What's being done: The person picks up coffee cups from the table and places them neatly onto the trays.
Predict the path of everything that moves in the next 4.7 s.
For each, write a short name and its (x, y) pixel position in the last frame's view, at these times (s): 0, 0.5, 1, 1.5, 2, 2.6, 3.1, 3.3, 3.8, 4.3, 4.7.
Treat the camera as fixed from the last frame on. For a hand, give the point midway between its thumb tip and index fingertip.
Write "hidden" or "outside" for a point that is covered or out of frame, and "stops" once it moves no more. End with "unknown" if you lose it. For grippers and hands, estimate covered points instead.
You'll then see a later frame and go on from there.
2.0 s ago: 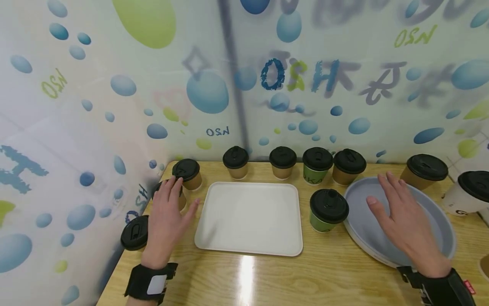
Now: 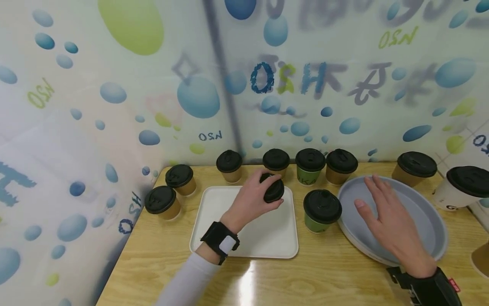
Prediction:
brown coffee cup with black lid: (271, 190) (281, 191) stops
green coffee cup with black lid: (321, 211) (321, 211) (321, 211) (321, 211) (319, 211) (319, 211) (317, 211) (311, 213) (285, 222) (279, 225) (281, 224)
left hand: (278, 189) (286, 188) (288, 188) (271, 196) (259, 211) (256, 243) (255, 243) (255, 243) (254, 243) (256, 230) (265, 227)

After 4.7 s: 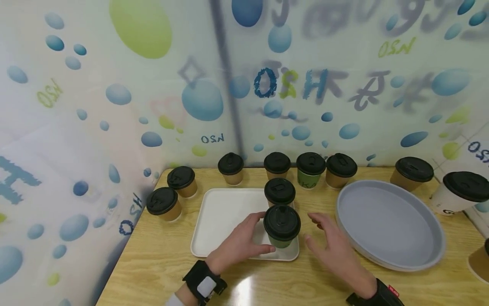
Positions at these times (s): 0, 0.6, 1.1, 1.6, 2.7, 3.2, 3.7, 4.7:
green coffee cup with black lid: (282, 226) (282, 226) (274, 225) (245, 198) (252, 192) stops
left hand: (267, 229) (278, 230) (270, 229) (244, 202) (250, 197) (225, 198) (190, 194) (158, 194)
right hand: (301, 225) (299, 245) (299, 247) (296, 247) (297, 236) stops

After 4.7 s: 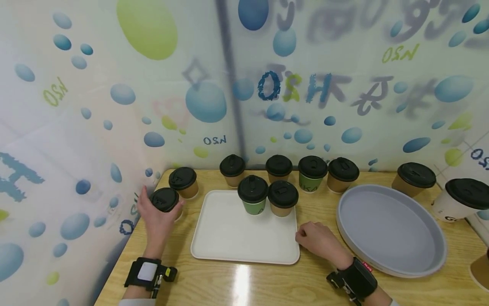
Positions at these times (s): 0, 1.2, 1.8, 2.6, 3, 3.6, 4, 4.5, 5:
brown coffee cup with black lid: (167, 204) (163, 199) (204, 199) (219, 198) stops
left hand: (159, 194) (158, 194) (199, 194) (215, 193) (215, 193) (213, 195) (194, 195) (180, 186) (174, 175)

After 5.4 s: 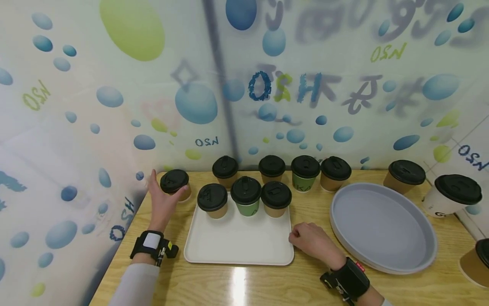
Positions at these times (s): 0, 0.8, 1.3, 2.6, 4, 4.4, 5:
brown coffee cup with black lid: (176, 184) (175, 184) (168, 182) (193, 183) (270, 231) (274, 234) (275, 236)
left hand: (166, 178) (169, 181) (162, 179) (190, 181) (268, 229) (270, 233) (269, 234)

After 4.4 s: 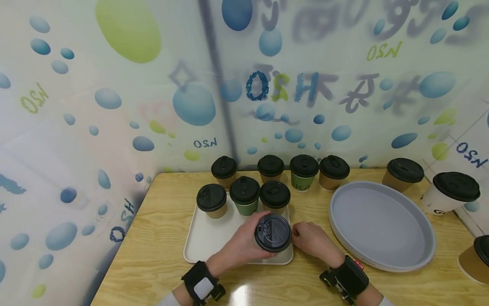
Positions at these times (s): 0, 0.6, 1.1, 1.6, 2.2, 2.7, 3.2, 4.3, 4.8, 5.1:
brown coffee cup with black lid: (225, 171) (225, 171) (225, 171) (225, 171) (225, 171) (226, 171) (227, 170) (221, 160) (217, 158) (220, 167)
left hand: (269, 233) (268, 234) (250, 229) (234, 210) (218, 169) (226, 158) (230, 162) (222, 154) (213, 153) (216, 161)

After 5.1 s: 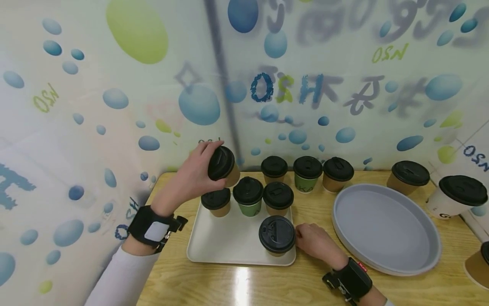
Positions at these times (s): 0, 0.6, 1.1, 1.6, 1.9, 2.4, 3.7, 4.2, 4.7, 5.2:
brown coffee cup with black lid: (224, 167) (223, 200) (228, 224) (238, 234) (240, 234) (241, 234) (217, 229) stops
white rectangular tray: (243, 228) (243, 228) (243, 228) (243, 228) (243, 228) (243, 228) (219, 222) stops
left hand: (220, 161) (220, 198) (226, 223) (236, 233) (237, 232) (237, 231) (169, 225) stops
right hand: (294, 241) (294, 241) (293, 241) (294, 241) (294, 241) (294, 241) (270, 231) (277, 192) (275, 178) (273, 173)

